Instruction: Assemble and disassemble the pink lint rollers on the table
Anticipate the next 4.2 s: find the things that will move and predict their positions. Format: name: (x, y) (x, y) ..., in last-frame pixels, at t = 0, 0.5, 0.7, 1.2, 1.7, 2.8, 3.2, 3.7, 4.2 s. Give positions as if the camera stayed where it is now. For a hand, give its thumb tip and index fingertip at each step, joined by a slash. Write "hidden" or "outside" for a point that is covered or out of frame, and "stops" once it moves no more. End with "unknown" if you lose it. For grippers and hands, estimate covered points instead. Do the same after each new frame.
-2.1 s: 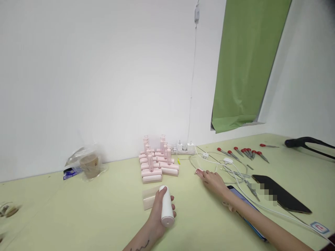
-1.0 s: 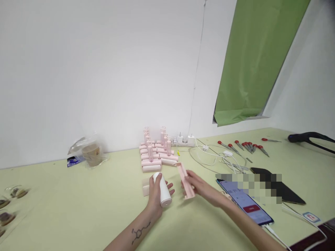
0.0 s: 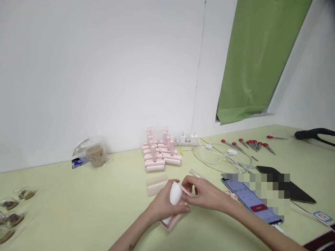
white adhesive roll: (174, 197) (183, 210) (184, 211) (174, 189) (181, 181) (177, 201) (177, 201) (175, 203) (178, 205)
pink roller frame: (177, 213) (182, 225) (183, 226) (181, 194) (185, 173) (176, 192) (174, 193) (170, 197) (179, 196)
translucent roller cover: (156, 185) (156, 185) (156, 185) (156, 185) (158, 184) (177, 204) (177, 204) (177, 205) (178, 208)
clear tube handle: (195, 174) (195, 174) (195, 174) (195, 174) hidden (192, 170) (173, 178) (173, 180) (176, 181)
pink heart-shaped cap: (230, 194) (230, 194) (230, 194) (230, 194) (230, 194) (230, 194) (230, 194) (230, 194) (222, 185)
left hand: (189, 208)/(180, 181) (193, 235)/(190, 208) (194, 235)/(190, 208) (184, 196)/(180, 177) (159, 192)/(152, 169) (169, 206)/(170, 189) (168, 207)/(165, 189) (171, 210)/(164, 202) (188, 183)/(180, 167)
right hand: (186, 196)/(184, 189) (196, 216)/(197, 218) (197, 213)/(197, 220) (189, 194)/(181, 190) (185, 170)/(181, 168) (187, 166)/(189, 165) (173, 179)/(174, 175) (177, 186)/(176, 176) (223, 188)/(224, 194)

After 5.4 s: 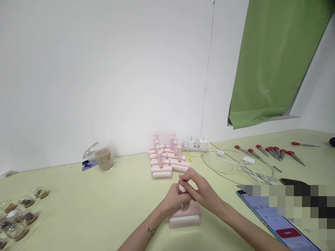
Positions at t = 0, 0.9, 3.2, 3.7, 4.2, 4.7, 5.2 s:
white adhesive roll: (185, 220) (185, 220) (185, 220) (185, 220) (185, 220) (176, 171) (178, 171)
pink roller frame: (186, 211) (186, 211) (186, 211) (186, 211) (186, 211) (176, 165) (177, 166)
translucent roller cover: (185, 224) (185, 224) (185, 224) (185, 224) (185, 224) (175, 173) (178, 174)
clear tube handle: (184, 199) (184, 202) (182, 161) (182, 161) (182, 161) (178, 157) (177, 155)
pink heart-shaped cap: (183, 186) (183, 183) (182, 150) (182, 150) (182, 150) (178, 147) (177, 144)
left hand: (193, 198)/(187, 201) (183, 181)/(186, 195) (139, 151)/(142, 151) (153, 146)/(152, 145) (147, 151)/(141, 146) (160, 176)/(152, 164) (156, 176)/(148, 167)
right hand: (183, 181)/(182, 184) (175, 188)/(166, 190) (181, 146)/(180, 143) unknown

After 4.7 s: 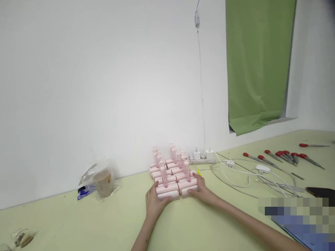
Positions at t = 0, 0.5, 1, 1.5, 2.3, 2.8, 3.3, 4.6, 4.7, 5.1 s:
white adhesive roll: (168, 195) (168, 196) (195, 242) (198, 202) outside outside outside (194, 211) (183, 213) (162, 220)
pink roller frame: (167, 188) (166, 190) (202, 228) (213, 198) outside outside outside outside stops
translucent roller cover: (169, 198) (168, 200) (201, 249) (179, 221) (173, 232) stops
clear tube handle: (164, 176) (164, 176) (205, 208) (232, 194) outside outside outside (248, 250) stops
pink heart-shaped cap: (162, 165) (162, 164) (213, 190) (261, 191) outside outside outside hidden hidden outside
slim metal prying tool: hidden hidden hidden hidden (310, 206) (272, 178) (212, 235) (208, 205) (209, 208) (183, 218)
round pink end plug: hidden hidden hidden hidden hidden hidden hidden (191, 203) (181, 205) (162, 212)
left hand: (170, 198)/(159, 183) (165, 199)/(155, 188) (182, 227)/(175, 207) (164, 220)/(149, 200) (200, 249)/(193, 233) outside/(197, 247) outside/(201, 250) (199, 215)/(190, 206) (186, 216)/(180, 206) (162, 225)/(159, 214)
right hand: (189, 191)/(194, 174) (198, 190)/(195, 184) (192, 212)/(189, 202) (211, 199)/(206, 192) (273, 169)/(275, 174) (264, 175)/(260, 175) (226, 242)/(222, 244) (215, 208)/(213, 216) (209, 207)/(204, 212) (185, 216)/(181, 224)

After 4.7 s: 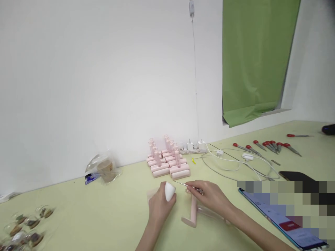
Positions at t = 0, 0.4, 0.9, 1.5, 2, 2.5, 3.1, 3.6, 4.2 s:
white adhesive roll: (169, 191) (152, 196) (154, 180) (146, 168) (150, 182) (137, 187) (130, 192) (140, 191) (147, 197)
slim metal prying tool: (191, 187) (169, 195) (168, 157) (157, 200) (166, 232) (159, 222) (157, 198) (158, 176) (208, 187)
round pink end plug: (170, 186) (154, 192) (163, 171) (161, 194) (156, 214) (156, 214) hidden hidden hidden
left hand: (172, 194)/(168, 186) (153, 200)/(152, 193) (156, 184)/(155, 174) (148, 165)/(138, 160) (155, 182)/(148, 172) (143, 186)/(134, 177) (140, 191)/(132, 182) (145, 197)/(145, 183) (149, 205)/(147, 183)
right hand: (190, 186)/(187, 190) (170, 193)/(168, 199) (166, 159)/(166, 160) (159, 183)/(155, 185) (158, 230)/(152, 207) (163, 225)/(160, 221) (161, 201)/(159, 195) (155, 178)/(156, 183) (205, 188)/(204, 193)

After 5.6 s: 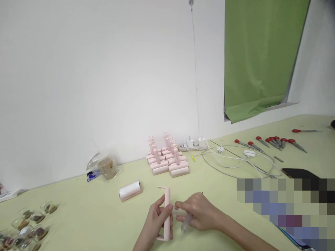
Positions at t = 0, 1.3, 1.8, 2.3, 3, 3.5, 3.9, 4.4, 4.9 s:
pink roller frame: (167, 214) hidden hidden (167, 199) (163, 189) (163, 189) (163, 189) (166, 180) (193, 184)
clear tube handle: (179, 213) hidden hidden (177, 195) (172, 207) (181, 211) (178, 208) (174, 205) (199, 194)
pink heart-shaped cap: hidden hidden hidden hidden (175, 183) (188, 200) (204, 180) (211, 181) (211, 181)
slim metal prying tool: (187, 221) hidden hidden (185, 202) (201, 220) (185, 208) (203, 183) (210, 169) (215, 183)

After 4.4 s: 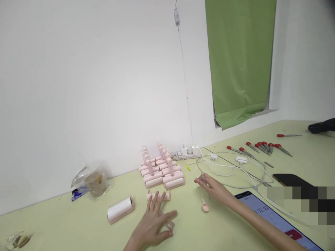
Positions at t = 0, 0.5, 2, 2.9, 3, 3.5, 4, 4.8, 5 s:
white adhesive roll: (174, 183) (174, 183) (155, 216) (169, 224) (168, 223) (170, 230) (172, 215) (160, 205) (159, 205)
pink roller frame: (173, 177) (173, 177) (163, 219) (175, 237) (175, 237) (176, 246) (180, 230) (178, 226) (178, 226)
clear tube handle: (171, 167) (171, 167) (183, 219) (194, 248) (194, 249) outside (200, 237) (199, 244) (199, 244)
pink heart-shaped cap: (169, 157) (169, 157) (205, 221) outside outside outside outside outside outside
pink roller frame: (158, 196) (187, 198) stops
clear tube handle: (169, 224) (194, 209) hidden hidden hidden (196, 199) (196, 199) hidden hidden
slim metal prying tool: (204, 180) (210, 195) (193, 226) (209, 220) (208, 221) (204, 229) (205, 231) (190, 204) (189, 208)
left hand: (170, 233)/(173, 211) (198, 213)/(192, 198) (161, 204)/(163, 201) (178, 226)/(176, 214) (177, 225)/(175, 213) (176, 230)/(177, 221) (181, 210)/(176, 204) (164, 208)/(163, 201) (161, 210)/(160, 205)
right hand: (197, 178)/(196, 183) (215, 199)/(211, 198) (189, 207)/(180, 199) (187, 212)/(186, 214) (187, 214)/(181, 207) (186, 221)/(178, 220) (186, 210)/(175, 196) (174, 200)/(170, 199) (172, 204)/(167, 204)

